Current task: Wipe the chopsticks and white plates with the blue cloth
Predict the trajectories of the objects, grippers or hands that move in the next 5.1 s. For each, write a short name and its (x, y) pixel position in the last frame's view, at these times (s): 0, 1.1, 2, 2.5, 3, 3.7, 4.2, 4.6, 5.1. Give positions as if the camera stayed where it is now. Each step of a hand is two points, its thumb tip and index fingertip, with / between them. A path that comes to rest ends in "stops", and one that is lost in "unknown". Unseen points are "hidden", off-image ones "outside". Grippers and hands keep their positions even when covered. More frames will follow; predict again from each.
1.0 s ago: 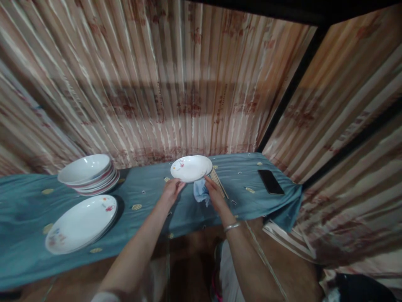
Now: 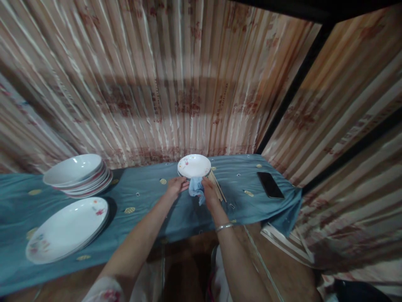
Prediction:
white floral plate: (68, 228) (72, 229) (70, 230) (67, 230) (61, 232) (126, 211) (153, 213) (154, 211) (157, 208)
blue cloth: (197, 190) (110, 242) (102, 245) (102, 244) (102, 246) (161, 213) (168, 206) (172, 202) (169, 197)
left hand: (188, 177)/(184, 179) (47, 249)/(41, 242) (42, 252)/(34, 240) (39, 251)/(25, 241) (30, 256)/(16, 243) (104, 228)/(98, 211) (137, 224)/(133, 211) (138, 220)/(137, 210) (142, 217)/(140, 205)
right hand: (199, 179)/(196, 176) (107, 227)/(110, 211) (99, 228)/(103, 212) (100, 228)/(104, 212) (98, 230)/(101, 215) (159, 202)/(156, 202) unknown

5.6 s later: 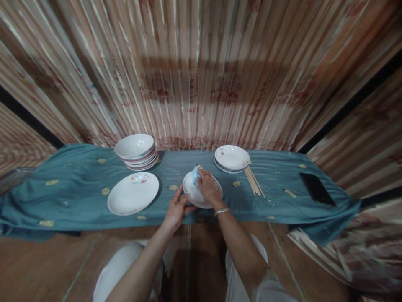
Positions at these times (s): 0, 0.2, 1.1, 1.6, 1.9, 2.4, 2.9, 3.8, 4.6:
blue cloth: (196, 175) (189, 177) (198, 203) (212, 191) (206, 185) (193, 187) (200, 199) hidden (200, 171)
right hand: (199, 178)/(197, 170) (192, 180)/(189, 171) (202, 208)/(197, 208) (217, 195)/(210, 195) (210, 187)/(206, 185) (196, 191)/(189, 186) (206, 206)/(200, 208) unknown

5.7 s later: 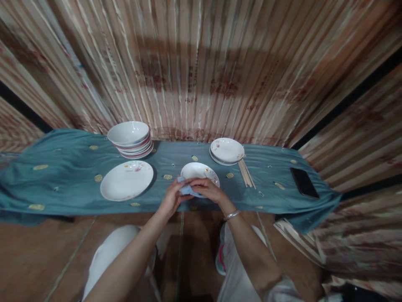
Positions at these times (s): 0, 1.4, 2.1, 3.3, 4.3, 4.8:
blue cloth: (187, 188) (214, 180) (199, 173) (195, 190) (209, 182) (209, 180)
right hand: (190, 190)/(187, 190) (220, 184)/(216, 186) (202, 175)/(197, 170) (204, 196)/(197, 197) (213, 186)/(208, 188) (212, 184)/(207, 183)

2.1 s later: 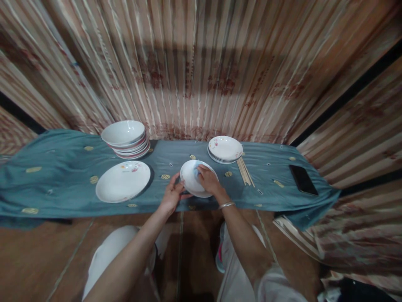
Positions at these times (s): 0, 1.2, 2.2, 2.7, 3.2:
blue cloth: (197, 173) (194, 190) (207, 182) (208, 179) (206, 178)
right hand: (200, 174)/(195, 169) (202, 195)/(195, 197) (211, 186)/(206, 187) (211, 183)/(206, 183) (209, 180)/(203, 178)

